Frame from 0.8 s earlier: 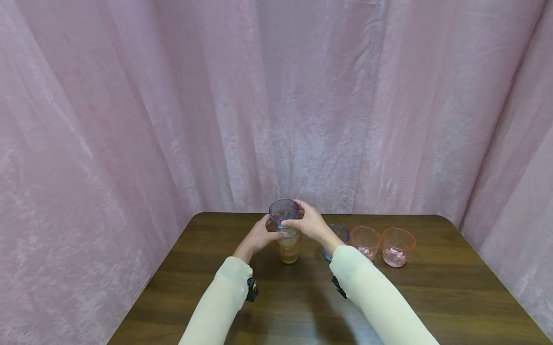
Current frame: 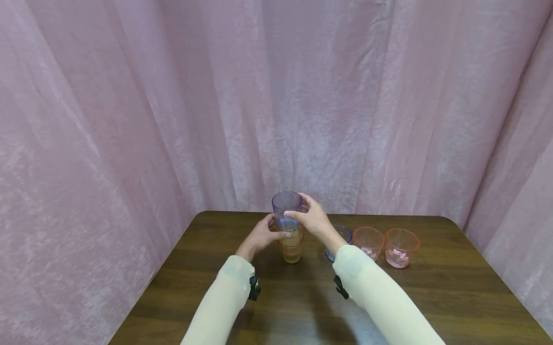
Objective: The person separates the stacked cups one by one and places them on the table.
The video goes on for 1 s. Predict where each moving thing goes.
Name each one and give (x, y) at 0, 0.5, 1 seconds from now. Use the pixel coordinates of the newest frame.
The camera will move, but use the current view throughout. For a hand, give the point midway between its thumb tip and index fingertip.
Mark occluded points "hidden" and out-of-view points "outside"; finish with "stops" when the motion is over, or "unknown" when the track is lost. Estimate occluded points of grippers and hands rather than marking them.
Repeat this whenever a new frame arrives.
blue translucent cup: (287, 208) (291, 203) (299, 206)
right hand: (289, 202) (294, 196) (303, 198)

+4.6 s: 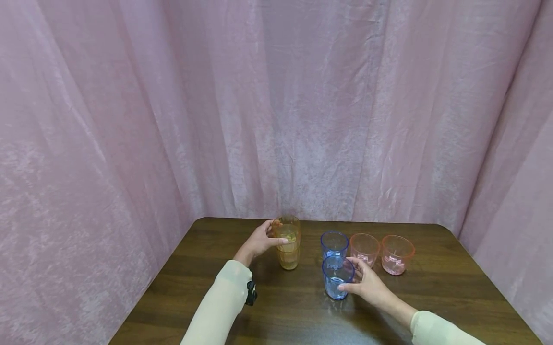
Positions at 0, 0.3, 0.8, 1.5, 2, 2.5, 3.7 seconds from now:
right hand: (340, 271) (341, 271) (344, 260) (326, 238) (305, 223) (296, 220) (288, 224)

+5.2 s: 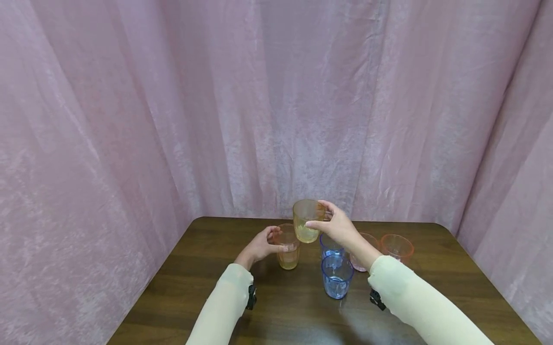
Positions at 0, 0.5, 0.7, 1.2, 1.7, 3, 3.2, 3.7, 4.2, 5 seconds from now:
yellow translucent cup: (307, 220) (325, 222) (334, 225) (359, 235) (371, 250) (374, 276) stops
right hand: (310, 211) (327, 213) (337, 215) (363, 226) (377, 240) (376, 267) (375, 269) unknown

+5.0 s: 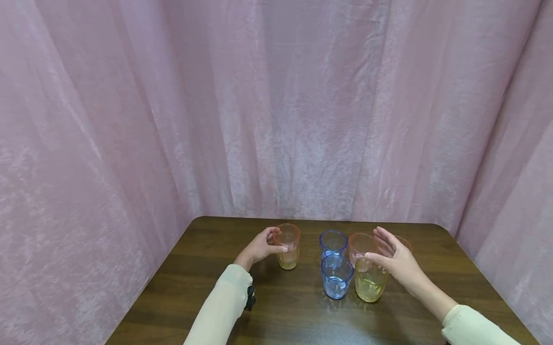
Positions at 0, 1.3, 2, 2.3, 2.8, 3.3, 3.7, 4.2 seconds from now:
pink translucent cup: (288, 241) (288, 241) (285, 238) (286, 238) (286, 236) (286, 231) (287, 225) (310, 215)
right hand: (369, 239) (291, 220) (287, 233) (287, 234) (287, 231) (285, 223) (288, 216) (311, 206)

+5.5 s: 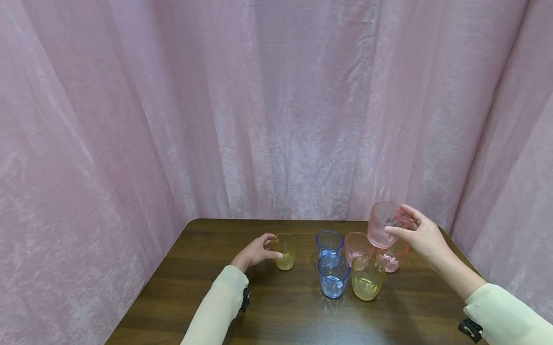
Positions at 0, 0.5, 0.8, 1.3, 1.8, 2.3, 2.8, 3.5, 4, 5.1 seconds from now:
pink translucent cup: (385, 224) (399, 240) (404, 250) (407, 269) (405, 279) stops
yellow translucent cup: (283, 252) (283, 252) (283, 252) (283, 252) (283, 252) (283, 252) (284, 252) (289, 245) (293, 243) (293, 257)
left hand: (277, 245) (276, 245) (277, 245) (276, 245) (277, 244) (277, 243) (278, 244) (282, 237) (284, 234) (286, 247)
right hand: (390, 214) (404, 229) (410, 241) (411, 260) (406, 269) stops

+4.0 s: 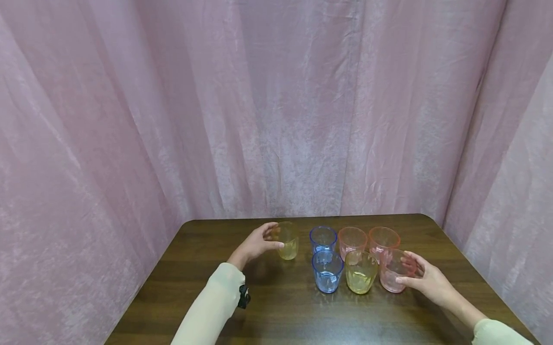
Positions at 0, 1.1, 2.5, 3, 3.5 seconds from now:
yellow translucent cup: (287, 241) (288, 254) (289, 270) stops
left hand: (278, 232) (280, 245) (280, 259) stops

